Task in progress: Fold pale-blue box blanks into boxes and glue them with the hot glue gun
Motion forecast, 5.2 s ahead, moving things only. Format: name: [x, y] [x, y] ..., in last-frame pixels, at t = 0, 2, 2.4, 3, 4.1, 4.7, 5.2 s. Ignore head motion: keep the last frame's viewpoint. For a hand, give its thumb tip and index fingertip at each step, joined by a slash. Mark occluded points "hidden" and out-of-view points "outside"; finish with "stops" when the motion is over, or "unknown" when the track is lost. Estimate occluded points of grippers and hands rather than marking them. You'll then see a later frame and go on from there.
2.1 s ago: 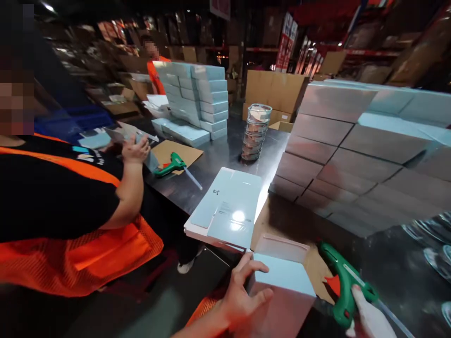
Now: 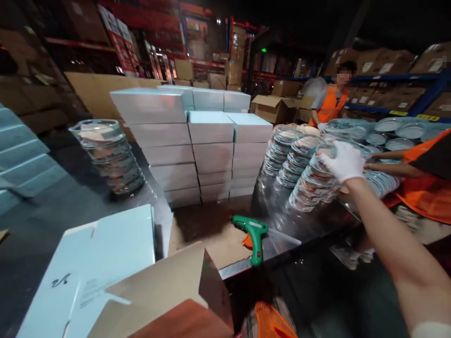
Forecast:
green hot glue gun: [254, 232] [254, 232] [254, 232] [254, 232] [269, 225] [232, 288] [262, 254]
pale-blue folded box: hidden hidden [212, 275] [205, 280] [212, 296] [219, 285] [214, 293]
oval glass dish: [337, 156] [215, 239] [206, 279] hidden hidden hidden hidden
right hand: [314, 154]/[327, 148] [241, 244]/[243, 210] [246, 257]/[237, 234] [223, 261]/[237, 233] [258, 250]/[265, 252] [224, 302]/[234, 305] [252, 275]/[255, 275]

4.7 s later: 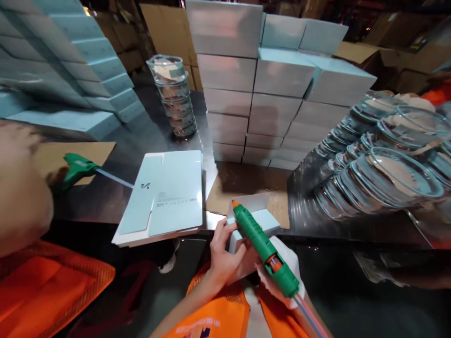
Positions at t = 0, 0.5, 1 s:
green hot glue gun: [264, 248] [296, 233] [284, 203]
pale-blue folded box: [250, 239] [246, 243] [239, 248]
left hand: [241, 237]/[242, 229] [237, 237]/[232, 230] [227, 238]/[222, 230]
right hand: [255, 255]/[262, 261] [282, 246]/[283, 246] [284, 202]/[288, 213]

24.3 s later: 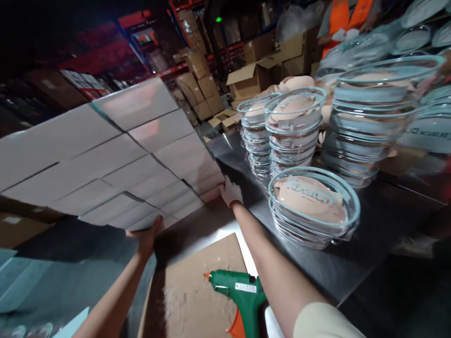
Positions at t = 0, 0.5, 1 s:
pale-blue folded box: [62, 141] [98, 112] [113, 107]
pale-blue folded box: [134, 103] [160, 88] [174, 86]
stack of pale-blue boxes: [123, 164] [142, 148] [160, 143]
right hand: [221, 184]/[226, 176] [218, 172]/[224, 166] [220, 184]/[229, 175]

